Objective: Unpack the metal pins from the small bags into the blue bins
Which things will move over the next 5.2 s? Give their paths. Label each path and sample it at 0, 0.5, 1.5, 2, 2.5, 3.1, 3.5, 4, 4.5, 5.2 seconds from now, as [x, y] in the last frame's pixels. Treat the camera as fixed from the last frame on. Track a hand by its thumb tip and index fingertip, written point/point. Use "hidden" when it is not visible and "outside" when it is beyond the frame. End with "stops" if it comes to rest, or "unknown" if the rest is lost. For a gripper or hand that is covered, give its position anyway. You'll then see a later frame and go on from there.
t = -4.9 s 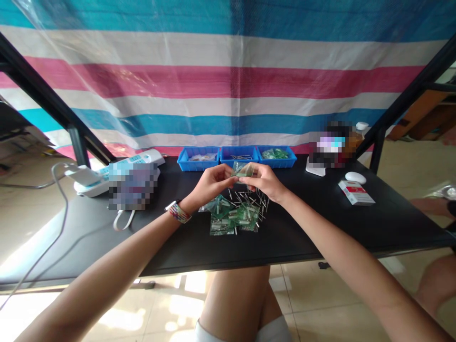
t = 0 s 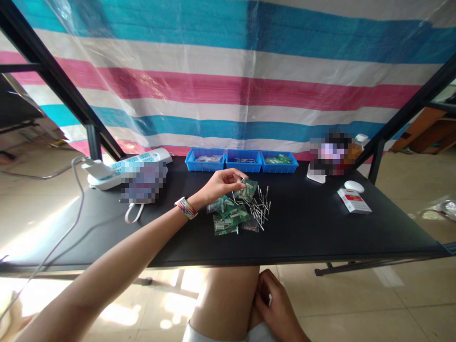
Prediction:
small green plastic bag: [247, 190] [245, 186] [240, 175] [286, 149] [273, 159] hidden hidden hidden hidden hidden
left hand: [247, 188]/[246, 180] [243, 181]/[243, 175] [240, 175]/[239, 179] [235, 176]/[236, 174] [236, 176]/[237, 176] [242, 195]/[245, 196] [241, 183]/[240, 183] [243, 175]/[238, 180] [241, 176]/[237, 177] [238, 175]/[234, 177]
right hand: [257, 295]/[255, 294] [255, 188]/[261, 180] [244, 174]/[244, 164] [287, 153]/[284, 152] [273, 162]/[273, 154] [252, 183]/[252, 186] [240, 184]/[243, 183] [242, 176]/[248, 176] stops

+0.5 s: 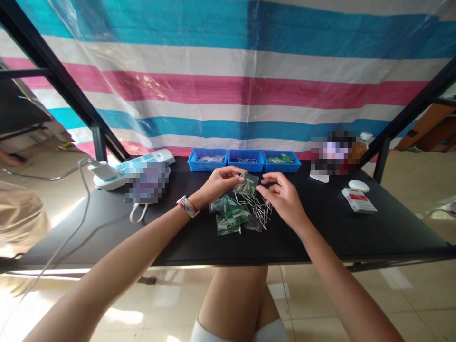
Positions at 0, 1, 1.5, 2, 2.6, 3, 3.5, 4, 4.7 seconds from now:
small green plastic bag: [248, 185] [243, 174] [289, 148] [275, 158] hidden hidden hidden hidden hidden
left hand: [246, 180]/[246, 175] [243, 175]/[242, 179] [238, 176]/[238, 174] [239, 176]/[240, 176] [245, 195]/[248, 196] [244, 183]/[243, 183] [245, 175]/[241, 180] [244, 176]/[240, 177] [241, 175]/[237, 177]
right hand: [258, 188]/[264, 180] [247, 174]/[247, 164] [290, 152]/[287, 151] [276, 161]/[276, 154] [255, 182]/[255, 186] [243, 184]/[245, 182] [244, 175]/[251, 176] stops

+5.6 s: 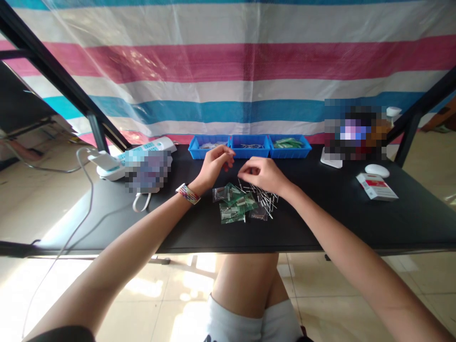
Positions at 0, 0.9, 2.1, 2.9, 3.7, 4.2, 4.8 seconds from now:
small green plastic bag: [232, 194] [236, 189] [243, 154] [244, 156] [283, 142] hidden hidden
small clear plastic bag: [219, 194] [219, 194] [219, 194] [219, 194] [222, 182] [233, 160] [243, 160]
left hand: [234, 155]/[233, 156] [235, 158]/[235, 158] [236, 149]/[228, 164] [241, 158]/[239, 155] [222, 182]/[221, 177] [235, 163]/[227, 159] [243, 166]/[234, 163]
right hand: [239, 174]/[241, 176] [235, 181]/[231, 177] [245, 153]/[249, 156] [244, 156]/[246, 155] [295, 144]/[294, 140] [293, 143]/[291, 137] [243, 159]/[243, 159]

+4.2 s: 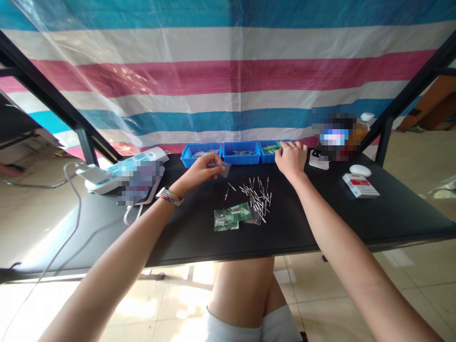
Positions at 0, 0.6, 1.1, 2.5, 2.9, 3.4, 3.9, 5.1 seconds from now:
small green plastic bag: [241, 212] [241, 212] [241, 212] [241, 207] [240, 165] [234, 167] [235, 163] [279, 134]
small clear plastic bag: [224, 169] [232, 169] [236, 163] hidden hidden hidden hidden hidden
left hand: [227, 170]/[219, 167] [235, 174]/[226, 171] [228, 158]/[230, 175] [209, 155]/[210, 156] [240, 170]/[232, 176] [229, 158]/[231, 175] [237, 168]/[230, 172] [231, 168]/[229, 165]
right hand: [282, 149]/[279, 143] [234, 166]/[235, 166] [238, 162]/[240, 162] [240, 212]/[244, 202] [239, 165]/[249, 165] [235, 168]/[237, 167] [236, 167]/[238, 163] [281, 135]/[280, 132]

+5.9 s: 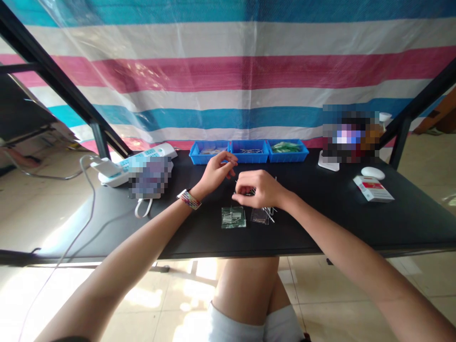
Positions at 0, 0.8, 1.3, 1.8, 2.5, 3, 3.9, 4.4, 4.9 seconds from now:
small green plastic bag: [234, 218] [237, 213] [236, 185] [242, 166] [245, 166] [241, 164] [288, 146] hidden hidden
small clear plastic bag: [260, 216] [260, 216] [260, 216] [260, 216] [260, 216] [260, 216] [260, 216] [260, 215] [251, 202]
left hand: [236, 165]/[236, 162] [235, 165]/[235, 163] [235, 158]/[239, 166] [245, 164]/[235, 166] [248, 166]/[241, 173] [240, 161]/[238, 167] [242, 175]/[244, 176] [262, 230]/[261, 218] [255, 204]/[254, 207]
right hand: [235, 196]/[244, 198] [232, 224]/[233, 213] [235, 180]/[233, 179] [245, 164]/[247, 162] [245, 162]/[246, 160] [245, 167]/[241, 164] [296, 144]/[291, 141] [292, 147]/[290, 136] [285, 148]/[282, 139]

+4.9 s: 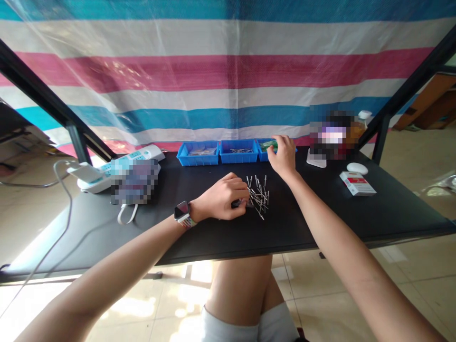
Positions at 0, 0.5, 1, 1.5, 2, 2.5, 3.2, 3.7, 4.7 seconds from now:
small clear plastic bag: [240, 202] [234, 167] [231, 167] [232, 161] [223, 169] [200, 150] hidden hidden hidden
pile of metal pins: [258, 196] [258, 196] [258, 196] [258, 196] [258, 196] [258, 196] [244, 191] [234, 184] [241, 186]
left hand: [244, 204]/[244, 207] [232, 162]/[230, 170] [231, 162]/[227, 178] [233, 163]/[228, 172] [228, 159]/[227, 169] [199, 141]/[198, 145] [238, 210]/[240, 183] [239, 193]/[230, 171] [239, 169]/[244, 172]
right hand: [273, 147]/[271, 138] [231, 164]/[232, 162] [232, 167]/[230, 171] [235, 164]/[234, 157] [231, 172]/[225, 171] [238, 165]/[232, 167] [245, 199]/[247, 177] [236, 188]/[224, 171] [268, 174]/[261, 176]

